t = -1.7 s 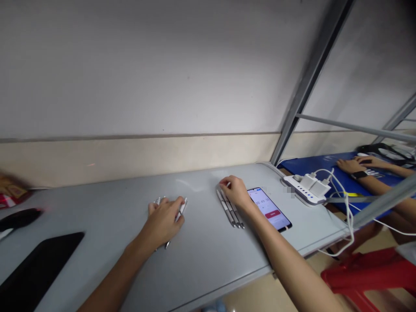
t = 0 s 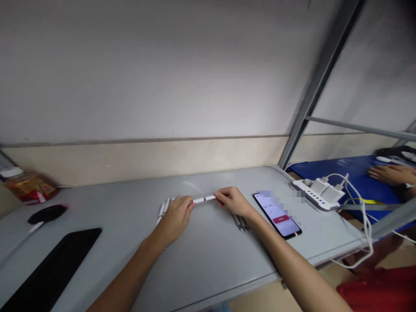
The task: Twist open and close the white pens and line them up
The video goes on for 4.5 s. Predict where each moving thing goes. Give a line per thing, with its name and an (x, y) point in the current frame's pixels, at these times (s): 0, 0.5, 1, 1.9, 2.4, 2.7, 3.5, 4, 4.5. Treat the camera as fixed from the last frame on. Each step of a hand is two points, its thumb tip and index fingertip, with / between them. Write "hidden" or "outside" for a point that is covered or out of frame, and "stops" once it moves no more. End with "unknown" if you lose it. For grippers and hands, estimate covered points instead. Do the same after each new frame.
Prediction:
left hand: (194, 204)/(193, 209) (194, 205)/(195, 205) (193, 204)/(193, 212) (192, 204)/(197, 203) (195, 207)/(196, 211) (195, 206)/(196, 209) (194, 206)/(195, 209) (193, 205)/(194, 211) (190, 206)/(187, 217)
right hand: (215, 194)/(215, 202) (214, 197)/(213, 200) (215, 203)/(211, 202) (221, 196)/(215, 194) (212, 203)/(209, 200) (212, 200)/(209, 196) (213, 198)/(214, 205) (212, 202)/(214, 205) (209, 204)/(206, 205)

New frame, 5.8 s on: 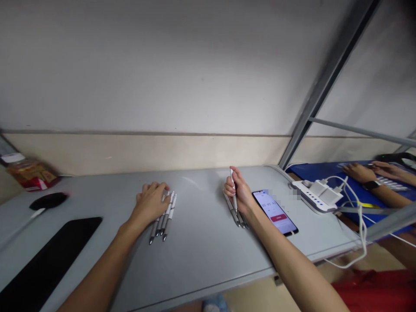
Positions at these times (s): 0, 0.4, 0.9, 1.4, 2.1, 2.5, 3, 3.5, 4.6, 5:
white pen with grey grip: (234, 191) (226, 193) (225, 206) (228, 210) stops
white pen with grey grip: (170, 215) (174, 216) (174, 216) (175, 216) (194, 207) (198, 196) (198, 198) (198, 195) (200, 200) (202, 196)
left hand: (169, 195)/(169, 193) (180, 199)/(177, 196) (182, 201)/(180, 198) (183, 200)/(181, 198) (196, 206)/(197, 204) (194, 199)/(196, 200) (185, 200)/(189, 207) (192, 198)/(192, 203) (194, 200)/(193, 207) (194, 201)/(199, 198)
right hand: (233, 172)/(231, 169) (224, 177)/(221, 176) (220, 189)/(219, 190) (222, 191)/(220, 190) (212, 199)/(207, 191) (214, 190)/(215, 199) (211, 194)/(214, 202) (213, 194)/(211, 191) (213, 200)/(208, 199) (217, 195)/(213, 195)

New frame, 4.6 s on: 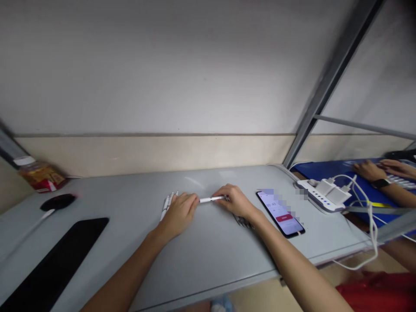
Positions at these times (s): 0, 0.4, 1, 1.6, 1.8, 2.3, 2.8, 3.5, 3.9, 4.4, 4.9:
white pen with grey grip: (204, 200) (206, 196) (206, 198) (205, 196) (206, 194) (207, 192) (205, 193) (205, 197) (206, 197) (213, 193) (238, 189)
left hand: (198, 201)/(197, 208) (198, 201)/(204, 199) (198, 201)/(201, 201) (196, 197)/(200, 198) (191, 192)/(190, 203) (192, 192)/(192, 196) (194, 194)/(191, 189) (191, 195)/(192, 198) (197, 202)/(200, 204) (203, 203)/(204, 202) (177, 196)/(175, 195)
right hand: (217, 201)/(212, 199) (221, 196)/(217, 196) (219, 196)/(214, 194) (216, 195)/(215, 202) (218, 192)/(215, 195) (219, 191)/(215, 193) (218, 192)/(213, 193) (218, 195)/(218, 206) (217, 195)/(216, 200) (226, 181)/(223, 186) (238, 173)/(237, 166)

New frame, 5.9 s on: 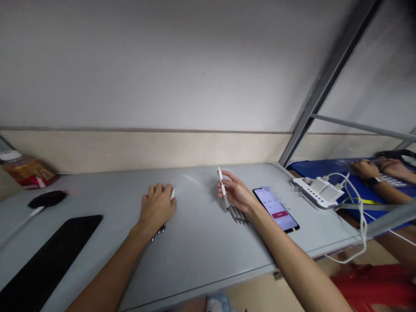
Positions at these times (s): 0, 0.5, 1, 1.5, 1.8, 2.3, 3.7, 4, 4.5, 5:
white pen with grey grip: (223, 189) (221, 198) (225, 207) stops
white pen with grey grip: (168, 210) (171, 211) (171, 211) (174, 208) (174, 207) (179, 202) (197, 194) (198, 192) (199, 195) (201, 195)
left hand: (173, 198)/(171, 195) (178, 199)/(178, 196) (179, 199)/(179, 194) (178, 200)/(179, 197) (177, 201)/(179, 197) (182, 200)/(185, 197) (187, 198)/(191, 203) (192, 196)/(193, 201) (194, 198)/(195, 200) (194, 197)/(193, 203)
right hand: (223, 182)/(219, 174) (217, 191)/(216, 190) (222, 187)/(220, 187) (219, 199)/(218, 191) (225, 184)/(223, 181) (222, 189)/(221, 185) (211, 195)/(207, 192) (214, 192)/(212, 191) (215, 191)/(215, 197) (216, 196)/(212, 195)

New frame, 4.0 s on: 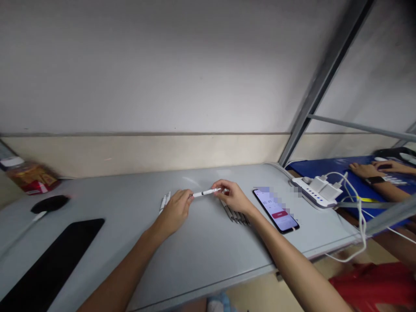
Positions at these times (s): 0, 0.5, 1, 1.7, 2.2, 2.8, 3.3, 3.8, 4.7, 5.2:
white pen with grey grip: (198, 194) (200, 196) (202, 197) (205, 193) (203, 194) (202, 198) (201, 197) (201, 198) (198, 198) (237, 189)
left hand: (193, 198)/(194, 203) (195, 199)/(196, 202) (195, 199)/(194, 205) (192, 199)/(197, 197) (193, 199)/(194, 202) (197, 201)/(198, 203) (195, 200)/(197, 202) (195, 200)/(197, 204) (185, 201)/(190, 208) (186, 195)/(185, 193)
right hand: (214, 194)/(212, 192) (215, 193)/(215, 198) (216, 197)/(213, 197) (222, 190)/(216, 190) (218, 193)/(212, 190) (215, 191)/(210, 193) (214, 199)/(213, 195) (215, 193)/(215, 203) (211, 199)/(213, 208) (234, 171)/(231, 174)

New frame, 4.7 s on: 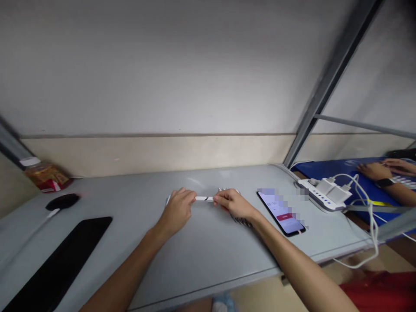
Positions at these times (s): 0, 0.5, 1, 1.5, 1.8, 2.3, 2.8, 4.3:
white pen with grey grip: (202, 198) (240, 190) (242, 190) (239, 188) (224, 195) (222, 203) (223, 203) hidden
white pen with grey grip: hidden hidden (169, 213) (172, 213) (173, 213) (173, 213) (173, 213) (201, 199)
left hand: (188, 201)/(194, 208) (189, 195)/(189, 193) (174, 199)/(172, 196) (176, 199)/(175, 196) (177, 199)/(176, 197) (179, 199)/(176, 196) (179, 202)/(175, 200) (202, 201)/(204, 200)
right hand: (214, 199)/(216, 209) (238, 172)/(234, 174) (241, 172)/(239, 167) (238, 172)/(237, 169) (221, 187)/(217, 179) (215, 203)/(212, 187) (219, 205)/(218, 194) (215, 192)/(218, 200)

